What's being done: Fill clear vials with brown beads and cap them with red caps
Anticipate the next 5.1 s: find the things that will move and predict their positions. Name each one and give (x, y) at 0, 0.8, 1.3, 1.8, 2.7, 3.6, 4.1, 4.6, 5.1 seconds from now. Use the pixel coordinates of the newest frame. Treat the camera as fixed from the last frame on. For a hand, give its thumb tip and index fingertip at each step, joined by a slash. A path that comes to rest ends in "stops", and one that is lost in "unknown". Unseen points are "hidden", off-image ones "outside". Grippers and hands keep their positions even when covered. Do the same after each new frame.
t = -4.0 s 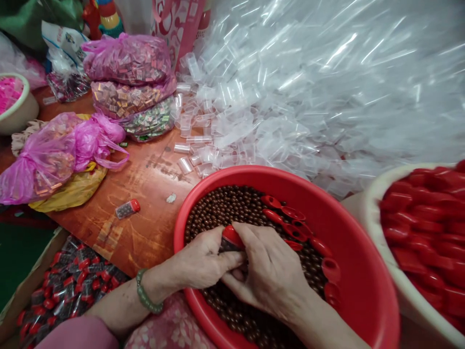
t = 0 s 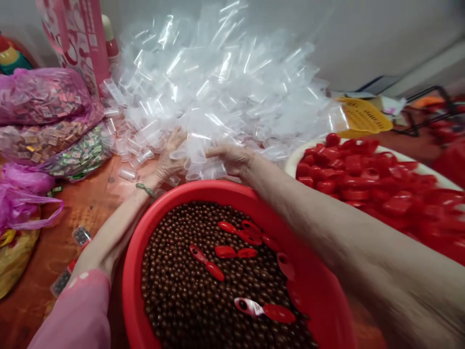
bunch of empty clear vials: (198, 155) (216, 229) (245, 284) (215, 234) (218, 238) (214, 229) (222, 259) (223, 269) (203, 239)
left hand: (193, 159)/(189, 135) (222, 244)/(224, 212) (237, 296)/(263, 268) (210, 256)/(222, 198) (201, 260)/(196, 235) (184, 238)/(198, 223) (185, 269)/(202, 269) (182, 274)/(189, 274) outside/(194, 344)
right hand: (195, 155)/(187, 147) (229, 255)/(204, 216) (275, 311)/(235, 255) (235, 240)/(223, 198) (273, 281)/(263, 269) (240, 232)/(220, 215) unknown

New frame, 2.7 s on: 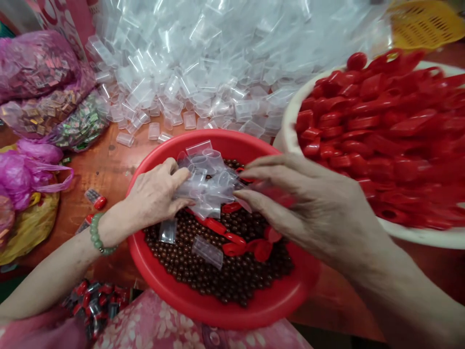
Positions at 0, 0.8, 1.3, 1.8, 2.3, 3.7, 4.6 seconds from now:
bunch of empty clear vials: (207, 184) (208, 183) (212, 205) (207, 208) (192, 188) stops
left hand: (189, 200)/(185, 181) (177, 188)/(192, 176) (178, 211)/(194, 212) (170, 209)/(178, 211) (190, 278)/(185, 260) (186, 231)/(190, 232) (225, 281)/(220, 274)
right hand: (240, 198)/(235, 192) (230, 178)/(213, 167) unknown

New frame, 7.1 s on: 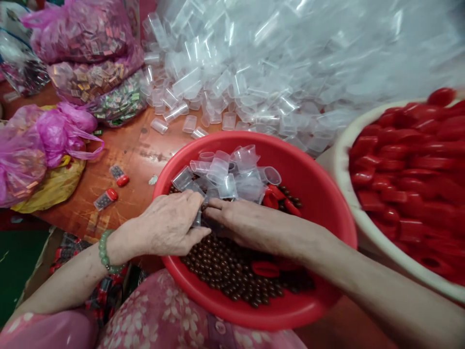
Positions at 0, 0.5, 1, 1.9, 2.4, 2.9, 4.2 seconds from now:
clear vial with brown beads: (198, 215) (191, 221) (199, 223) (213, 226) (201, 218) (200, 237) (210, 220)
red flip cap: hidden hidden hidden hidden hidden (265, 258) (231, 209)
left hand: (208, 229)/(197, 215) (192, 225)/(209, 216) (193, 213)/(186, 221) (210, 236)/(228, 228) (210, 241)/(217, 216) (208, 255)/(217, 232) (222, 244)/(228, 213)
right hand: (226, 223)/(209, 224) (209, 236)/(200, 240) (218, 252)/(200, 245) (234, 232)/(230, 226) (241, 227)/(228, 219) (265, 259)/(251, 259) (243, 223)/(221, 198)

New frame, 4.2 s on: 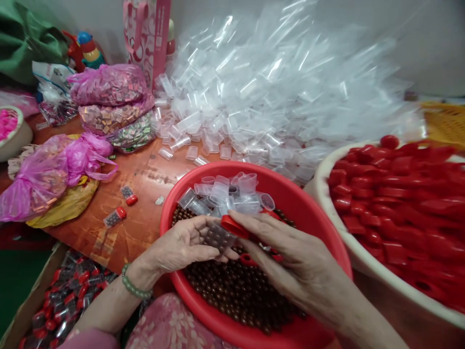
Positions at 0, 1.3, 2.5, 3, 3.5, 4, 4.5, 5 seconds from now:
clear vial with brown beads: (217, 236) (211, 236) (214, 233) (216, 233) (217, 233) (195, 273) (99, 222) (99, 222)
red flip cap: (234, 226) (223, 229) (224, 221) (225, 224) (225, 226) (200, 262) (92, 218) (92, 218)
left hand: (228, 255)/(232, 230) (222, 242)/(221, 217) (228, 240)/(233, 232) (229, 238)/(228, 249) (232, 233)/(233, 252) (201, 267)/(207, 271) (155, 220)/(153, 201) (208, 235)/(224, 240)
right hand: (245, 239)/(225, 216) (232, 241)/(220, 237) (223, 227)/(217, 207) (211, 250)/(212, 208) (210, 247)/(215, 204) (209, 280)/(202, 240) (230, 247)/(221, 235) (266, 258)/(245, 253)

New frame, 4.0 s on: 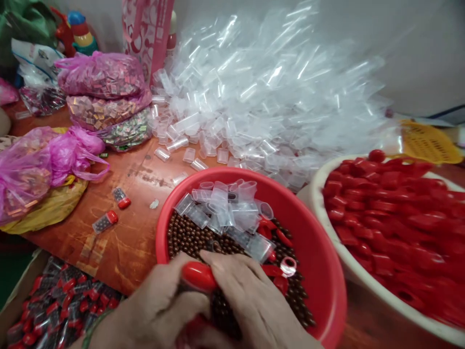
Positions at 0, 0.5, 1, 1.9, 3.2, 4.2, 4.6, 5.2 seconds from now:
clear vial with brown beads: (193, 290) (84, 231) stops
red flip cap: (198, 276) (76, 226) stops
clear vial with brown beads: hidden hidden hidden (232, 260) (211, 242) (206, 244) (209, 246) (199, 240)
red flip cap: hidden hidden (251, 266) (257, 256) (243, 247) (218, 234) (218, 235) (211, 233)
left hand: (206, 291)/(210, 294) (150, 231)/(149, 209) (206, 245)/(221, 250) (254, 271)/(241, 256) (229, 258)/(224, 243) (224, 256)/(224, 247) (223, 258)/(221, 251) (224, 252)/(220, 231)
right hand: (211, 302)/(206, 258) (228, 259)/(219, 246) (263, 269)/(243, 264) (253, 262)/(241, 248) (245, 258)/(240, 250) (223, 243)/(215, 238) (223, 244)/(217, 241) (220, 249)/(207, 230)

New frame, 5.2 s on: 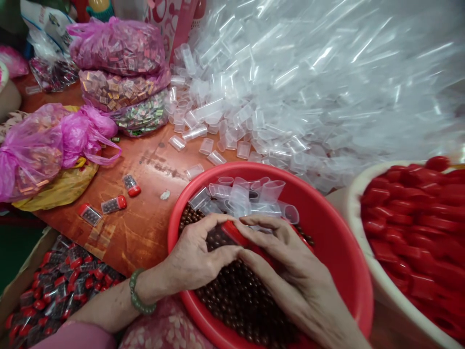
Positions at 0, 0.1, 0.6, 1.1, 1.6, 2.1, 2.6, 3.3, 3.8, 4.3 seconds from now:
clear vial with brown beads: (220, 238) (220, 237) (225, 241) (223, 243) (219, 249) (152, 220) (106, 200) stops
red flip cap: (235, 232) (237, 232) (243, 236) (233, 237) (228, 239) (158, 210) (111, 191) stops
left hand: (247, 252)/(243, 230) (248, 248)/(246, 230) (252, 257)/(249, 239) (273, 266)/(252, 258) (244, 255)/(239, 255) (146, 202)/(141, 180) (204, 224)/(210, 217) (204, 223)/(211, 219) (203, 226)/(214, 221) (224, 280)/(229, 231)
right hand: (242, 249)/(230, 228) (249, 255)/(236, 228) (235, 265)/(235, 227) (217, 255)/(231, 218) (223, 264)/(237, 216) (238, 215)/(249, 219) (238, 226)/(247, 214) (248, 265)/(233, 266) (218, 271)/(205, 260) (235, 279)/(219, 260)

